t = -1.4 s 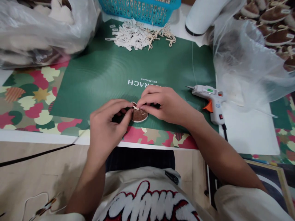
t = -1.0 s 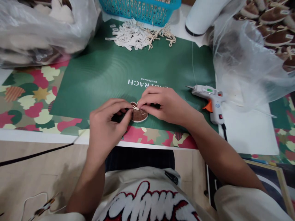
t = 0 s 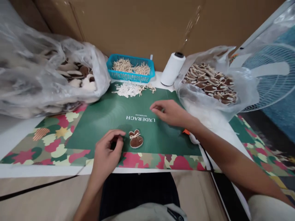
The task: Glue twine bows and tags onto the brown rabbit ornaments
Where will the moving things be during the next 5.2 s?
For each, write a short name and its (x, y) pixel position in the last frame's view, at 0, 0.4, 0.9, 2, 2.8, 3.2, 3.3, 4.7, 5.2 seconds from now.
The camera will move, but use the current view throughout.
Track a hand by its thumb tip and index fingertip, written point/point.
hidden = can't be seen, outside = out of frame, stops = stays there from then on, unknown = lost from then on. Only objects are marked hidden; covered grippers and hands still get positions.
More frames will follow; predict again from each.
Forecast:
brown rabbit ornament: (136, 140) (136, 140) (136, 140) (136, 140) (138, 139) (138, 139) (138, 139) (138, 139) (173, 128)
twine bow: (135, 136) (135, 136) (135, 136) (135, 136) (137, 135) (138, 135) (138, 135) (137, 134) (173, 124)
small white tag: hidden hidden (131, 123) (144, 152) (144, 140) (143, 140) (143, 141) (142, 140) hidden
left hand: (123, 136)/(126, 136) (122, 136)/(125, 138) (124, 138)/(126, 136) (143, 153)/(143, 154) (141, 146)/(132, 131) (141, 146)/(133, 132) (142, 146)/(133, 132) (140, 146)/(133, 134) (140, 152)/(132, 134)
right hand: (154, 109)/(150, 110) (124, 96)/(123, 96) (132, 125)/(129, 126) (146, 153)/(146, 153) (146, 138)/(145, 140) (151, 137)/(146, 136) (152, 144)/(144, 140) (147, 143)/(146, 135) (180, 131)/(177, 125)

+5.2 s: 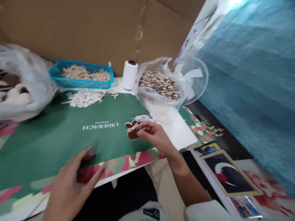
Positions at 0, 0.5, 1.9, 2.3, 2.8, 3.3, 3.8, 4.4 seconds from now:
brown rabbit ornament: (133, 131) (161, 84) hidden hidden hidden hidden hidden hidden
right hand: (136, 133)/(136, 128) (158, 80)/(158, 83) (148, 102)/(144, 88) (150, 99)/(143, 97) (149, 90)/(151, 89) (168, 108)/(163, 111) (167, 125)/(164, 125) (163, 128)/(164, 130)

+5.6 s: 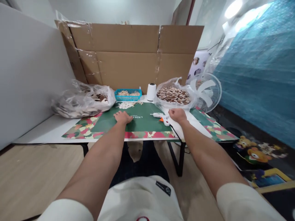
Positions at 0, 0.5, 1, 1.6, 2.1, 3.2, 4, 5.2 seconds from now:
pile of white tags: (126, 105) (128, 105) (129, 106) (130, 106) (130, 106) (127, 109) stops
small pile of twine bows: (138, 104) (135, 103) (132, 101) (132, 98) (129, 93) stops
left hand: (130, 117)/(125, 114) (128, 103)/(127, 100) (130, 106)/(129, 102) (131, 106)/(130, 102) (131, 106)/(130, 103) (122, 101)/(125, 100) (125, 105)/(126, 104) (126, 103)/(125, 102)
right hand: (168, 110)/(170, 115) (132, 103)/(130, 101) (133, 104)/(133, 102) (140, 105)/(140, 105) (141, 104)/(141, 105) (132, 103)/(130, 103) (130, 104)/(130, 103) (127, 102)/(126, 104)

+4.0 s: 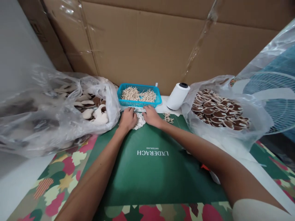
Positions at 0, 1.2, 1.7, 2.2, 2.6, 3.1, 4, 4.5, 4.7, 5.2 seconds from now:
pile of white tags: (139, 122) (138, 122) (138, 121) (138, 121) (137, 121) (139, 122) (134, 123) (130, 127) (135, 120) (133, 126)
left hand: (134, 113)/(136, 111) (137, 109)/(135, 107) (139, 111)/(137, 109) (140, 112)/(139, 109) (134, 110)/(136, 106) (138, 111)/(136, 111) (121, 96)/(125, 98) (108, 87)/(119, 90) (104, 84)/(114, 89) (124, 95)/(126, 97)
right hand: (143, 112)/(142, 109) (139, 111)/(137, 113) (140, 110)/(139, 112) (140, 110)/(140, 111) (142, 111)/(140, 114) (139, 111)/(136, 111) (138, 113)/(135, 116) (120, 120)/(120, 121) (116, 134)/(115, 127) (122, 119)/(122, 120)

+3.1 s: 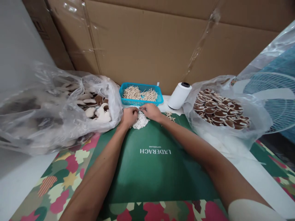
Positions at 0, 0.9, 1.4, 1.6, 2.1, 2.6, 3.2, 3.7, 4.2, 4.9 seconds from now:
pile of white tags: (141, 120) (137, 121) (133, 126) (138, 119) (135, 125) (136, 122) (136, 122) (138, 117) stops
left hand: (140, 109)/(138, 110) (124, 95)/(128, 96) (111, 85)/(122, 88) (108, 82)/(118, 87) (127, 93)/(129, 95) (136, 106)/(135, 105) stops
right hand: (141, 110)/(138, 110) (141, 112)/(138, 115) (124, 118)/(123, 119) (120, 132)/(118, 126) (125, 118)/(125, 118) (140, 114)/(137, 112) (142, 116)/(143, 112) (143, 112)/(143, 110) (151, 93)/(150, 92) (145, 93)/(146, 92)

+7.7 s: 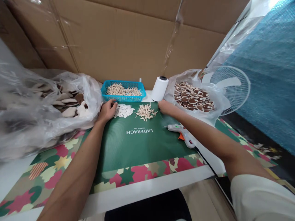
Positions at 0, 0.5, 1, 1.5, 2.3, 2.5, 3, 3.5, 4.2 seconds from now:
white hot glue gun: (182, 132) (182, 132) (182, 132) (188, 128) (210, 133) (210, 136) (220, 138) (221, 137) (228, 137)
left hand: (117, 103)/(117, 101) (116, 103)/(117, 101) (127, 106)/(124, 106) (92, 102)/(82, 106) (145, 133)/(140, 133) (156, 129)/(157, 126) (176, 126)/(173, 131) (172, 145)/(168, 150) (178, 171)/(180, 169)
right hand: (155, 109)/(156, 107) (169, 113)/(164, 113) (183, 142)/(183, 138) (192, 138)/(191, 133) (215, 144)/(212, 139) (216, 147)/(213, 142) (225, 149)/(221, 145) (225, 145)/(222, 141) (166, 134)/(164, 122)

